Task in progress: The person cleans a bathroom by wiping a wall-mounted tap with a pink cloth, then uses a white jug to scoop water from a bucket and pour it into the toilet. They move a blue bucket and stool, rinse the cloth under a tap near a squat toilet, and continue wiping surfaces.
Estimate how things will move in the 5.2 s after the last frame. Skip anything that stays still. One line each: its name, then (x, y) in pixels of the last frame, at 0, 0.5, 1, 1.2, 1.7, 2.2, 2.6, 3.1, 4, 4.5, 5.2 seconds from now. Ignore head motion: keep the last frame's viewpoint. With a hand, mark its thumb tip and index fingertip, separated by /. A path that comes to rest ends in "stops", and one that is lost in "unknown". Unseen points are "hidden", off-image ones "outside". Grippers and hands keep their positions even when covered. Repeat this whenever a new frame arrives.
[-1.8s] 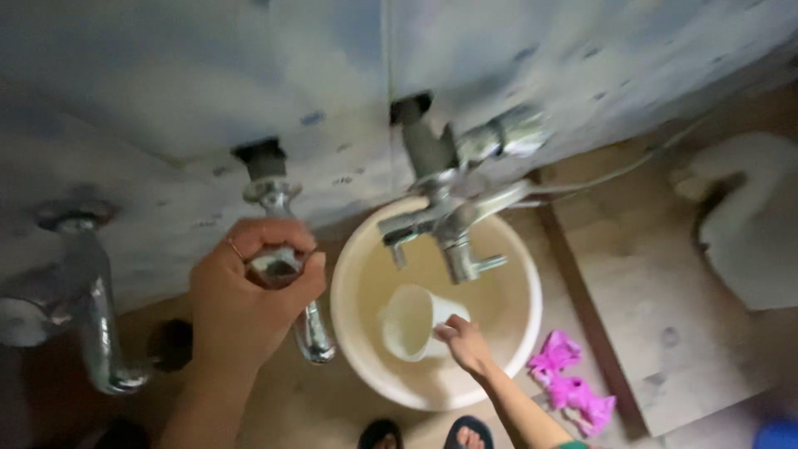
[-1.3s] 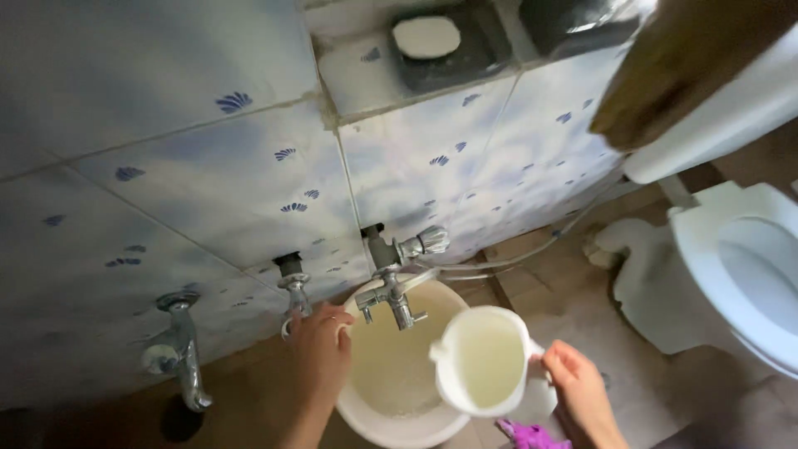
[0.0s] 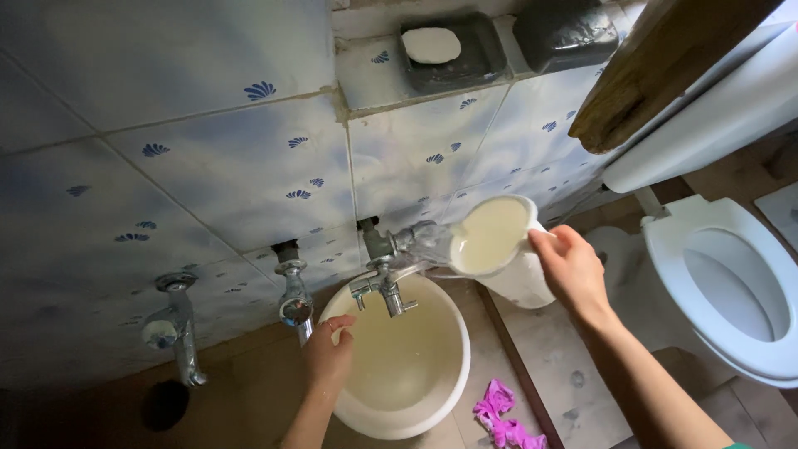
white plastic jug: (501, 249) (513, 311) (461, 361) (509, 405) (719, 446) (729, 411) (635, 393) (573, 401) (583, 412) (588, 402) (597, 405)
left hand: (341, 335)/(353, 322) (347, 352)/(358, 342) (358, 397)/(367, 385) (364, 412)/(372, 401) (431, 436)/(438, 426) (447, 432)/(449, 422) (429, 445)/(433, 434) outside outside outside outside
right hand: (536, 233)/(543, 250) (537, 300)/(543, 317) (484, 373)/(497, 400) (518, 422)/(525, 444) outside (654, 422)/(665, 434) (630, 425)/(629, 440) (577, 428)/(583, 443) outside outside/(565, 447) outside

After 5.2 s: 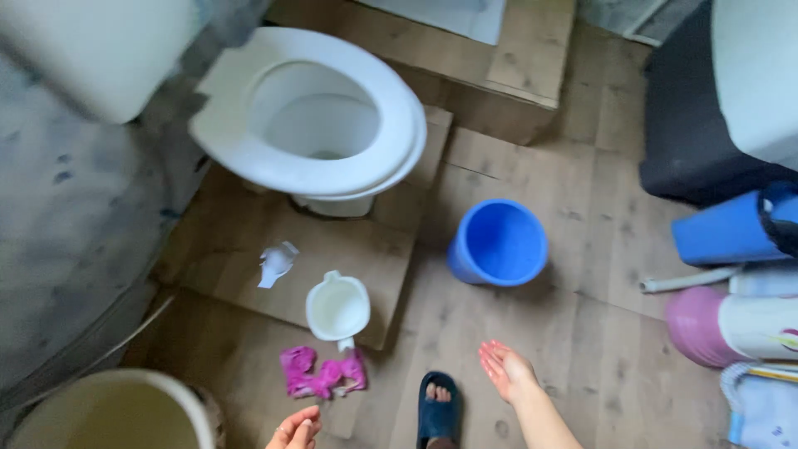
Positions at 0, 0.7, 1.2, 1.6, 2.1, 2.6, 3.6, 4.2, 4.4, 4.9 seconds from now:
blue plastic bucket: (499, 243) (501, 251) (478, 286) outside outside hidden outside outside outside outside
left hand: (308, 423)/(316, 409) (398, 399)/(400, 390) outside outside outside outside outside outside outside outside
right hand: (495, 349)/(490, 342) (506, 293)/(509, 300) (515, 318)/(525, 318) (381, 421)/(406, 417) outside outside outside outside outside outside

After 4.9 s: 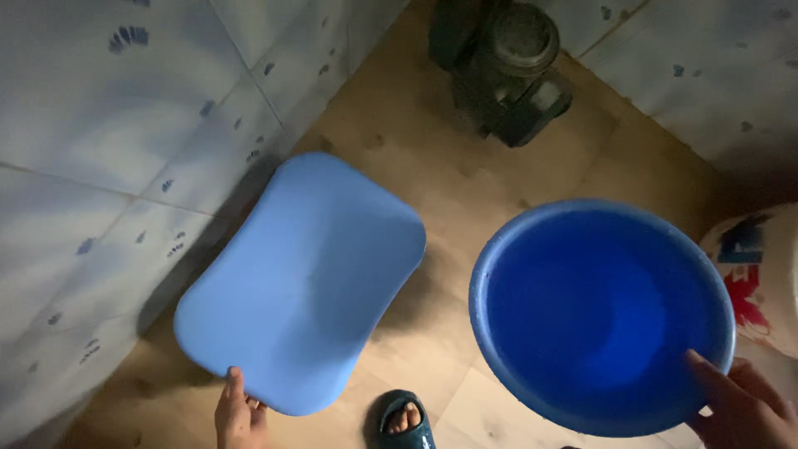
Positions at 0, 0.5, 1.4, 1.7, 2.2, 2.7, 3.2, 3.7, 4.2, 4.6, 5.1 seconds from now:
blue plastic bucket: (601, 317) (509, 337) (248, 318) (233, 306) hidden hidden hidden hidden hidden hidden hidden
light blue plastic stool: (302, 282) (342, 258) (342, 258) (342, 258) hidden hidden hidden hidden hidden hidden hidden
left hand: (232, 369)/(241, 368) (225, 409)/(207, 387) (189, 398)/(168, 365) (252, 370)/(246, 345) outside outside outside outside outside outside unknown
right hand: (690, 351)/(697, 364) (620, 411)/(603, 369) (326, 350)/(345, 345) (406, 364)/(417, 339) outside unknown

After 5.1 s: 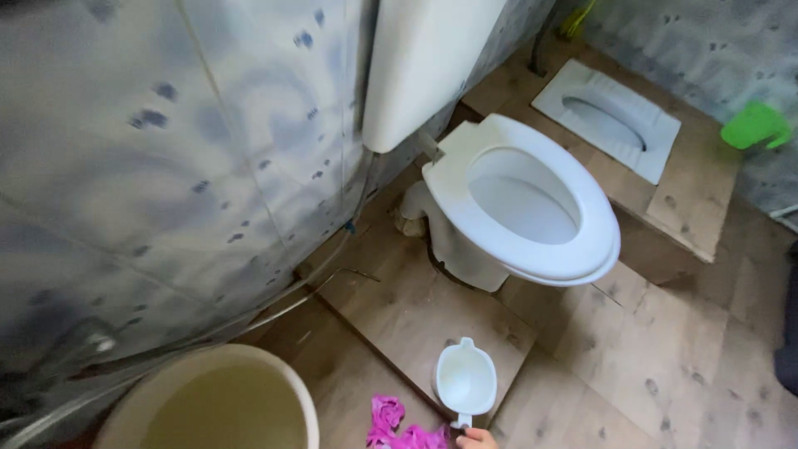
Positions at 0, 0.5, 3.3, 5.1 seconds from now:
white plastic jug: (465, 379) (466, 367) (763, 325) outside

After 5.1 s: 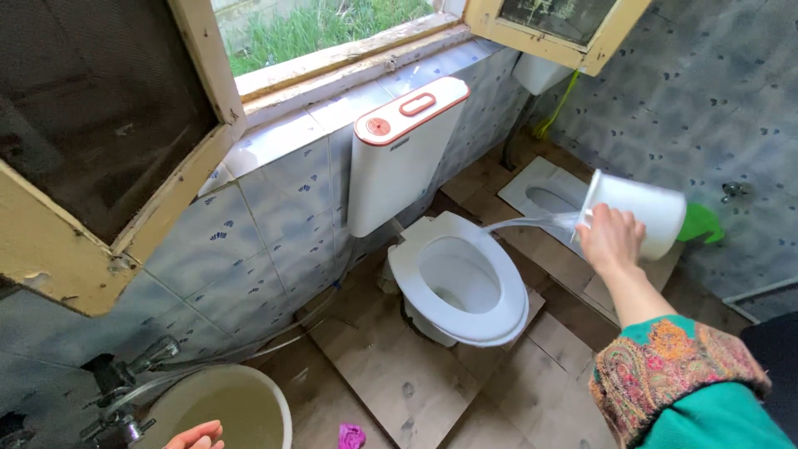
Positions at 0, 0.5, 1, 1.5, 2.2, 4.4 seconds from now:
white plastic jug: (633, 216) (453, 270) (123, 443) outside outside (376, 384)
right hand: (576, 227)/(596, 219) (466, 249)/(481, 250) (195, 321)/(207, 350) outside outside (405, 413)/(405, 417)

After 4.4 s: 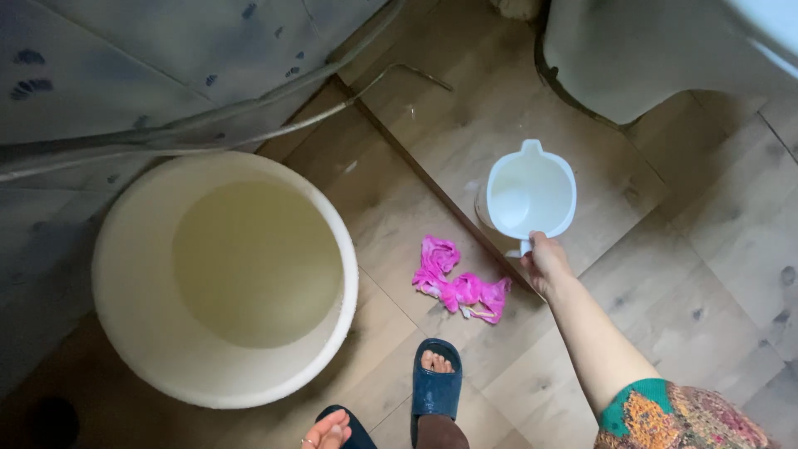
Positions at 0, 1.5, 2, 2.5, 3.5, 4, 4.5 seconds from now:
white plastic jug: (527, 197) (558, 212) (558, 212) hidden hidden hidden hidden
pink cloth: (458, 282) (525, 400) outside hidden hidden hidden hidden
left hand: (339, 427)/(344, 417) (449, 416)/(452, 373) outside unknown
right hand: (534, 232)/(530, 236) outside unknown

